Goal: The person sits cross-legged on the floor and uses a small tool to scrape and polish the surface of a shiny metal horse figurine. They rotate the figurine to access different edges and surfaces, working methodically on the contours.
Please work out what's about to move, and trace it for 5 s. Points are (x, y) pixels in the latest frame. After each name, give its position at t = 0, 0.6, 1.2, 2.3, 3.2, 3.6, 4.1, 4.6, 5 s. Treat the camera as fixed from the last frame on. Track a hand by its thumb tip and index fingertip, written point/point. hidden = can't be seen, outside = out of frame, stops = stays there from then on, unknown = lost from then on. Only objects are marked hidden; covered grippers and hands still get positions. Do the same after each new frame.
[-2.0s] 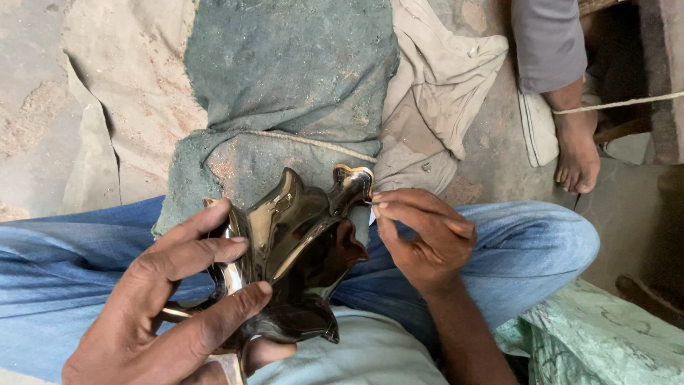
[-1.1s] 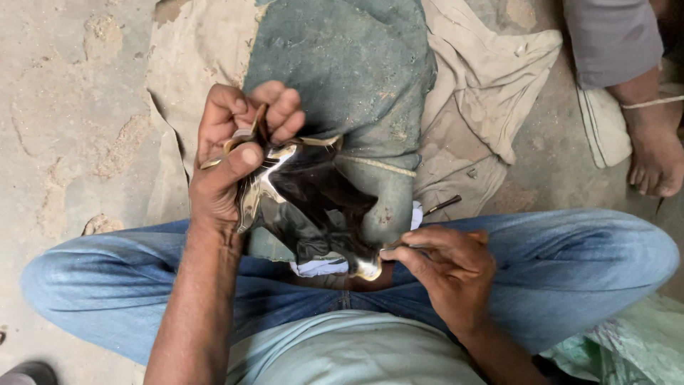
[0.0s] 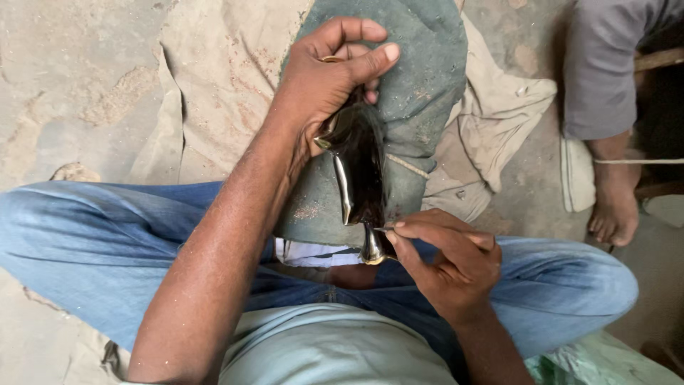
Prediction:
thin metal scraping tool: (422, 233) (428, 229) (420, 231) (414, 229) (415, 225) (417, 232) (420, 236) (420, 218) (414, 218)
left hand: (392, 55)/(382, 36) (397, 53)/(385, 34) (393, 56)/(378, 28) (388, 64)/(379, 30) (390, 64)/(381, 35) (392, 60)/(383, 34) (384, 65)/(378, 34) (364, 77)/(357, 43) (358, 77)/(353, 46)
right hand: (393, 236)/(405, 226) (396, 231)/(406, 222) (393, 235)/(401, 226) (389, 232)/(399, 223) (389, 229)/(397, 221) (389, 236)/(395, 231) (391, 239)/(401, 232) (393, 217)/(404, 209) (388, 213)/(399, 207)

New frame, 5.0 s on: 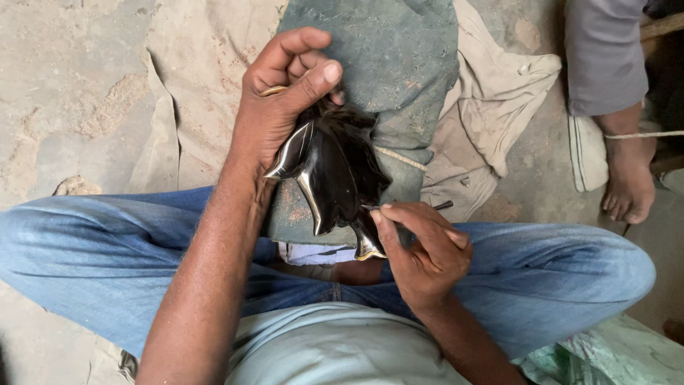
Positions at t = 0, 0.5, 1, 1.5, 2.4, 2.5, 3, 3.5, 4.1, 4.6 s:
shiny metal horse figurine: (328, 168) (322, 170) (317, 173) (311, 173) (326, 171) (327, 170) (325, 172) (320, 174) (319, 164) (317, 122)
thin metal scraping tool: (404, 218) (396, 219) (384, 239) (372, 253) (404, 225) (406, 224) (403, 229) (393, 241) (400, 348) (400, 291)
left hand: (334, 74)/(327, 40) (331, 74)/(323, 42) (324, 76)/(319, 44) (318, 78)/(313, 48) (332, 75)/(325, 43) (334, 74)/(328, 43) (332, 74)/(326, 46) (327, 76)/(321, 51) (337, 70)/(336, 28) (364, 52)/(362, 27)
right hand: (377, 214)/(387, 207) (372, 214)/(382, 210) (358, 229)/(366, 228) (347, 238)/(351, 239) (377, 222)/(389, 215) (380, 222)/(389, 214) (375, 225)/(383, 221) (366, 233)/(374, 232) (359, 306)/(374, 297) (430, 336)/(445, 319)

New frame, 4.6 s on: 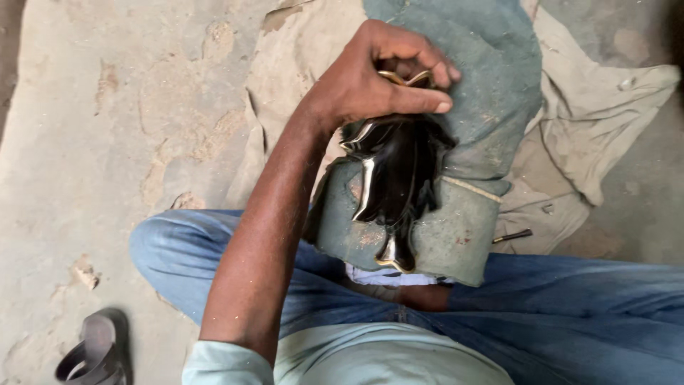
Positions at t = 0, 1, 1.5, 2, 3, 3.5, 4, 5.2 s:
shiny metal horse figurine: (399, 166) (389, 201) (391, 204) (379, 208) (376, 208) stops
thin metal scraping tool: (477, 335) (475, 263) (431, 250) (383, 264) (361, 276) (366, 283) (367, 277) (365, 287)
left hand: (446, 106)/(445, 83) (406, 127)/(377, 131) (449, 147)/(425, 114) (428, 155)/(402, 120) (415, 158)/(392, 132) (419, 157)/(397, 131) (418, 157)/(394, 130) (415, 161)/(390, 138)
right hand: outside/(528, 374) (451, 274)/(455, 252) (404, 251)/(418, 236) (353, 257)/(351, 252) (337, 266)/(329, 263) (341, 270)/(340, 276) (344, 265)/(343, 269) (341, 278)/(334, 280)

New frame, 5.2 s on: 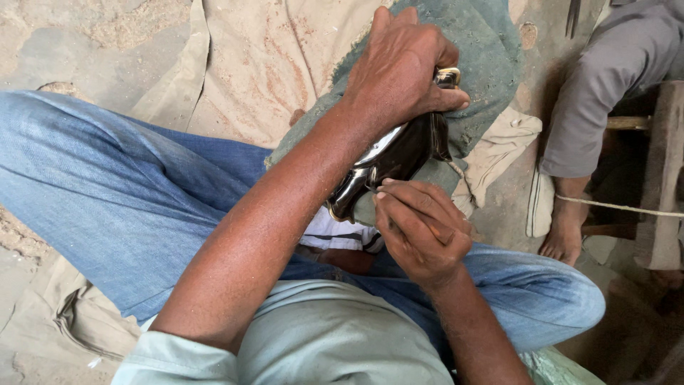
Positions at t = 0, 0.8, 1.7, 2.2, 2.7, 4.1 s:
shiny metal horse figurine: (395, 149) (396, 148) (435, 114) (436, 109) (436, 111) (440, 114)
thin metal scraping tool: (410, 209) (413, 215) (482, 176) (472, 171) (467, 174) (525, 184)
left hand: (461, 103)/(443, 73) (462, 106)/(446, 75) (466, 34)/(432, 42) (463, 33)/(437, 38) (460, 33)/(436, 39) (465, 26)/(434, 24)
right hand: (374, 200)/(381, 197) (375, 208)/(385, 204) (462, 176)/(468, 169) (453, 172)/(461, 167) (444, 176)/(456, 169) (506, 170)/(508, 169)

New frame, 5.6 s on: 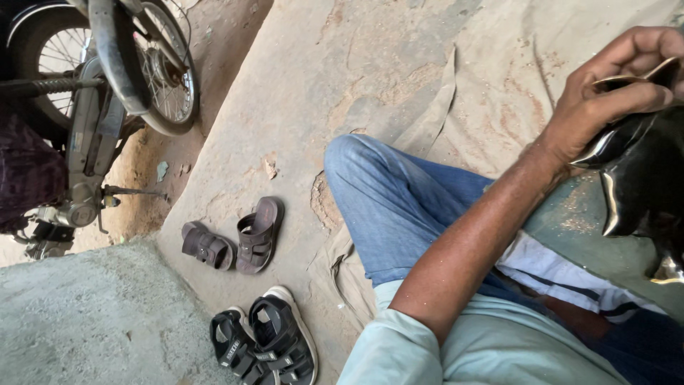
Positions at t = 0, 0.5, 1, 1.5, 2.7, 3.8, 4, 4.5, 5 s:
shiny metal horse figurine: (647, 171) (623, 176) (658, 176) outside (675, 183) outside outside stops
thin metal scraping tool: hidden hidden (669, 242) outside outside outside outside outside outside
left hand: outside outside (683, 82)/(673, 21) outside outside outside outside outside outside

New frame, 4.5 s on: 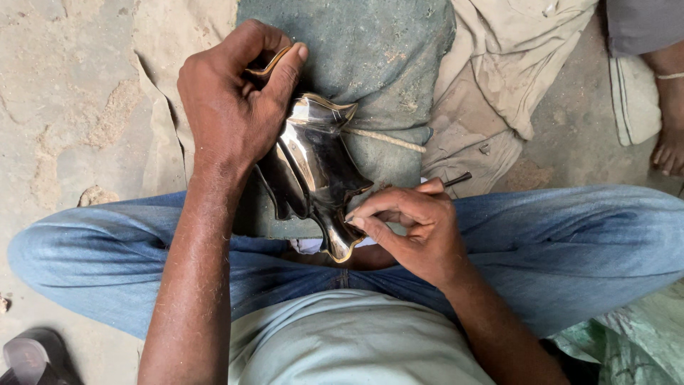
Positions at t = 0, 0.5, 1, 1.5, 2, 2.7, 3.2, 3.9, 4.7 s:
shiny metal horse figurine: (310, 158) (311, 159) (306, 161) (295, 165) (297, 166) (293, 169) (300, 194) (337, 201) (342, 200)
thin metal scraping tool: (390, 203) (395, 211) (384, 210) (376, 209) (372, 214) (376, 220) (377, 244) (377, 274) (361, 282)
left hand: (294, 55)/(286, 55) (295, 55)/(285, 54) (294, 49)/(280, 53) (278, 55)/(263, 57) (279, 63)/(266, 59) (279, 62)/(264, 66) (292, 81)/(269, 91) (294, 80)/(298, 64) (300, 79)/(294, 69)
right hand: (363, 220)/(361, 211) (368, 230)/(369, 224) (360, 224)/(364, 209) (342, 221)/(349, 213) (341, 227)/(346, 222) (347, 239)/(351, 234) (353, 247)/(361, 236) (351, 270)/(349, 267) (338, 281)/(334, 276)

